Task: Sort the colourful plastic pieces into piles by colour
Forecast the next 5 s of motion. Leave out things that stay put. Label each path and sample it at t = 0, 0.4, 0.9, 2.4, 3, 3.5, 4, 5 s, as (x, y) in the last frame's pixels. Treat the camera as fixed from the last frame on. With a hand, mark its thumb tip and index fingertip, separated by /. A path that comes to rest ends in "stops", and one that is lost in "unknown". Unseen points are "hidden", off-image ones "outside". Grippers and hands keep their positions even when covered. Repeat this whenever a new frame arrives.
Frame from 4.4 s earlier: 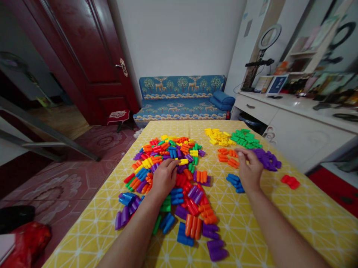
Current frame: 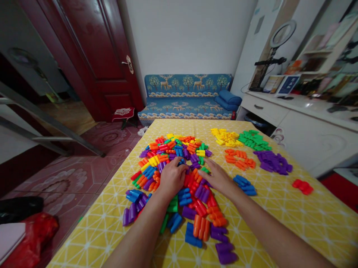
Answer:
green plastic piece: (205, 170) (205, 170) (205, 170) (205, 170) (206, 180) (214, 169) hidden hidden
right hand: (200, 171)/(201, 160) (200, 177)/(197, 164) (202, 175)/(200, 165) (206, 184)/(194, 173) (201, 181)/(197, 174) (212, 171)/(210, 165) (236, 154)/(246, 146) (203, 166)/(197, 156)

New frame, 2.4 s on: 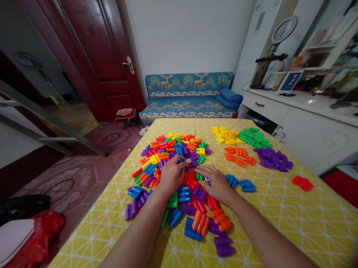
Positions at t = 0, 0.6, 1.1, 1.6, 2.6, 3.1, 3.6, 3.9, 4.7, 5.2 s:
green plastic piece: (199, 176) (202, 176) (209, 166) hidden hidden hidden hidden hidden hidden hidden
green plastic piece: (201, 159) (201, 159) (201, 159) (201, 159) (200, 159) (212, 155) (242, 135) hidden hidden hidden
yellow plastic piece: (200, 151) (200, 151) (200, 151) (200, 151) (200, 151) (200, 151) (200, 151) (200, 151) (204, 165) (203, 162)
right hand: (205, 181)/(193, 171) (200, 178)/(196, 172) (211, 168)/(209, 162) (235, 152)/(245, 143) (202, 163)/(196, 154) (217, 152)/(213, 150) (245, 138)/(241, 133) (208, 158)/(203, 147) (208, 164)/(206, 160) (209, 182)/(209, 170)

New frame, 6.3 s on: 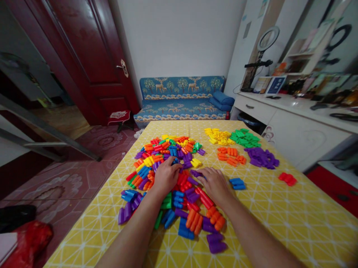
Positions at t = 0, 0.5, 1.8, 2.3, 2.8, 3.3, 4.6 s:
purple plastic piece: (196, 174) (254, 156) hidden hidden hidden hidden hidden
blue plastic piece: (211, 180) (211, 180) (211, 180) (211, 180) (211, 180) (226, 172) (239, 177)
right hand: (200, 176)/(196, 173) (260, 158)/(259, 159) (212, 173)/(212, 166) (209, 180)/(205, 168) (228, 178)/(226, 170) (223, 175)/(225, 165) (202, 165)/(200, 160)

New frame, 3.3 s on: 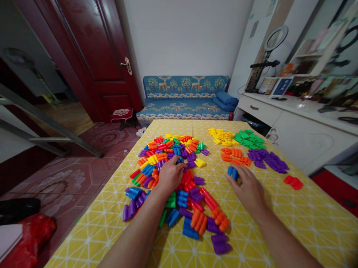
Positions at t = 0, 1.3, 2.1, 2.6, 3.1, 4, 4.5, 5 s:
blue plastic piece: (233, 173) (244, 179) stops
green plastic piece: (201, 147) (201, 147) (201, 147) (195, 153) stops
orange plastic piece: hidden hidden hidden hidden (186, 152) (199, 172) (210, 162) hidden
right hand: (228, 176)/(229, 166) (206, 165)/(204, 160) (194, 155)/(197, 146) (195, 158)/(192, 153) (185, 152)/(182, 150) (197, 175)/(194, 167) (209, 163)/(212, 162) (214, 159)/(213, 152)

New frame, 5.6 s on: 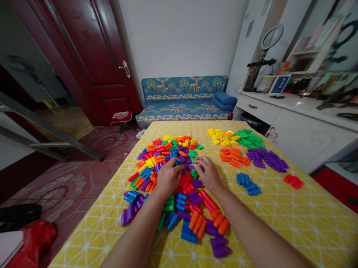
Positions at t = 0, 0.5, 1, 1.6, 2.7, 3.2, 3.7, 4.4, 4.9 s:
green plastic piece: (193, 154) (191, 156) (200, 165) (200, 165) (209, 171) hidden hidden hidden hidden
purple plastic piece: hidden hidden hidden hidden (203, 162) (203, 162) (203, 162) (207, 165) (218, 165)
right hand: (196, 164)/(193, 163) (191, 157)/(186, 154) (193, 173)/(192, 166) (193, 172)/(192, 166) (208, 175)/(206, 164) (246, 141)/(256, 137) unknown

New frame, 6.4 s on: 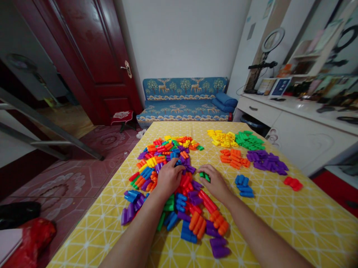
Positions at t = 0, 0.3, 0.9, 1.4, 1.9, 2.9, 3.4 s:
green plastic piece: (204, 176) (210, 172) (218, 178) (245, 152) (251, 139) hidden hidden
heap of mixed-colour plastic pieces: (173, 182) (173, 182) (173, 182) (173, 182) (173, 182) (169, 178) (170, 176)
left hand: (181, 170)/(185, 169) (181, 171)/(185, 169) (181, 170)/(185, 169) (181, 170)/(186, 169) (181, 171)/(185, 169) (147, 143)/(153, 142) (188, 147)/(189, 139)
right hand: (203, 178)/(198, 173) (209, 175)/(209, 169) (217, 181)/(214, 173) (241, 147)/(242, 150) (248, 129)/(249, 131) (189, 177)/(191, 159) (208, 153)/(207, 151)

